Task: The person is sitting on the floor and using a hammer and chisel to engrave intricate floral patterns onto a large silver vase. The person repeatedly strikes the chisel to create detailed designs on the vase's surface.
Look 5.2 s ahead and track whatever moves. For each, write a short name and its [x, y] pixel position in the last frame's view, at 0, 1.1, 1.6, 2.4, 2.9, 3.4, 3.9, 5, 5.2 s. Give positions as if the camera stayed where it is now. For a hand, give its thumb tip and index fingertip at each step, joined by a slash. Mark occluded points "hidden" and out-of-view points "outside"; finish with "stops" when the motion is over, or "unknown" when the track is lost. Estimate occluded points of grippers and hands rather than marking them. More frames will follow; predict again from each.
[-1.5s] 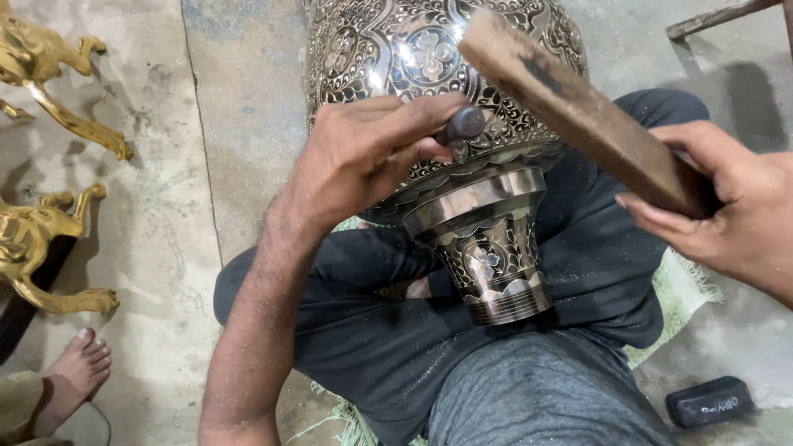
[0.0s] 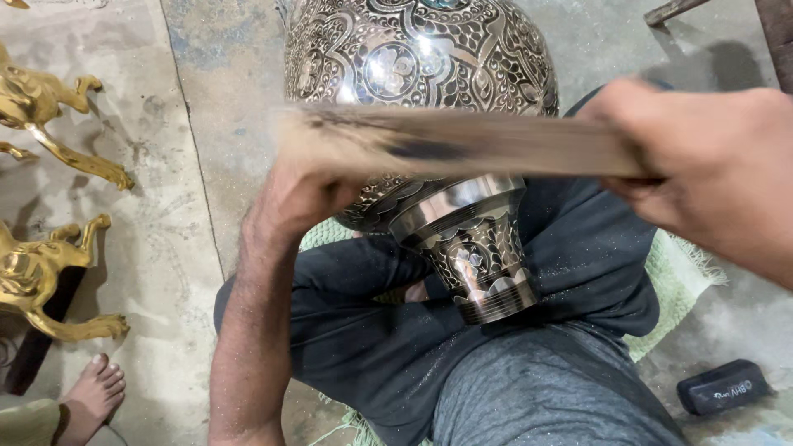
large engraved silver vase: [428, 99] [428, 99] [428, 99] [428, 99] [428, 99] [428, 99] [428, 99] [423, 133] [425, 130]
dark metal chisel: hidden [378, 161] hidden hidden [184, 184] [211, 388] [357, 315] [386, 299] [393, 301]
wooden mallet stick: [471, 142] [487, 108] [340, 207] [420, 170] [395, 166] [540, 321] [534, 309] hidden hidden
left hand: [396, 147]/[401, 135] [376, 155]/[391, 137] [362, 175]/[365, 159] [375, 176]/[381, 169] [251, 167]/[210, 158] [228, 374]/[207, 378] [367, 303]/[352, 300] [374, 261]/[369, 246] [372, 257]/[371, 243]
right hand: [603, 169]/[599, 128] [592, 152]/[585, 94] [591, 184]/[579, 149] [529, 172]/[532, 133] [599, 175]/[590, 156] [604, 333]/[576, 298] [571, 305]/[543, 278] [392, 277]/[388, 281] [397, 279]/[393, 283]

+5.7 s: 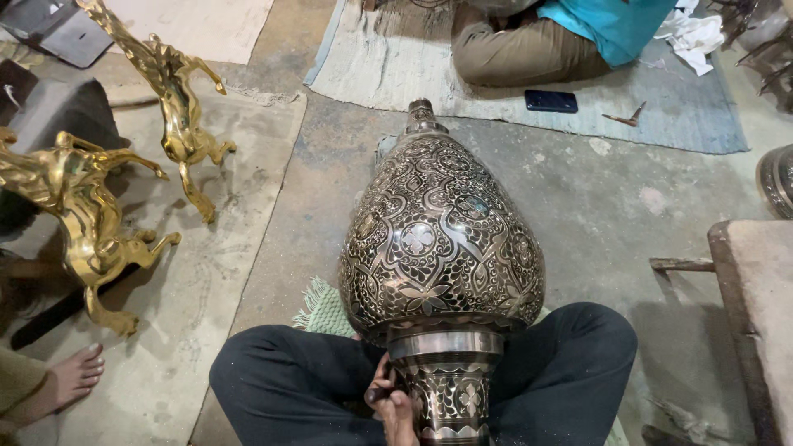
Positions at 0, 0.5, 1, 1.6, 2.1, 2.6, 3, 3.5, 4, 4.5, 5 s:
large engraved silver vase: [441, 258] [450, 260] [454, 264] [473, 244] stops
dark metal chisel: [378, 394] [398, 383] [373, 382] [321, 352] [325, 282] [464, 244] [502, 261] [508, 268] [500, 268] [489, 262] [480, 268]
wooden mallet stick: hidden hidden hidden outside [590, 444] [649, 344] [587, 302] [676, 295] [575, 285] [565, 275] [577, 272]
left hand: [380, 360]/[387, 353] [374, 372]/[382, 365] [382, 373]/[379, 365] [330, 348]/[320, 334] [349, 293]/[327, 267] [462, 271]/[470, 227] [473, 277]/[504, 252] [472, 277]/[514, 255] [472, 275]/[506, 250] [474, 274]/[496, 247] [467, 271]/[477, 262]
right hand: [378, 385]/[374, 392] [380, 365]/[379, 375] [383, 389]/[382, 373] outside/[516, 435] outside [655, 423]/[667, 385] [617, 370]/[628, 303] [620, 344]/[652, 300] [600, 346]/[618, 299] [612, 345]/[611, 305] [614, 330]/[619, 291]

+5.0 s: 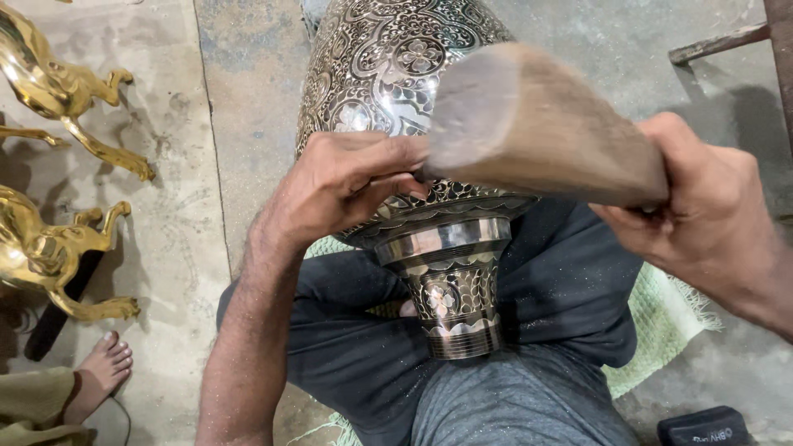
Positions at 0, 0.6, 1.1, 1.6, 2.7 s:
dark metal chisel: [423, 172] [440, 178] [455, 183] [453, 184] [456, 192]
wooden mallet stick: [545, 136] [495, 148] [552, 133] [612, 156] [524, 178]
left hand: [409, 181]/[417, 166] [412, 183]/[421, 167] [427, 192]/[443, 161] [423, 186]/[438, 170] [413, 189]/[447, 173]
right hand: [602, 198]/[603, 147] [595, 176]/[599, 145] [617, 209]/[624, 159] [611, 220]/[620, 184] [605, 238]/[620, 192]

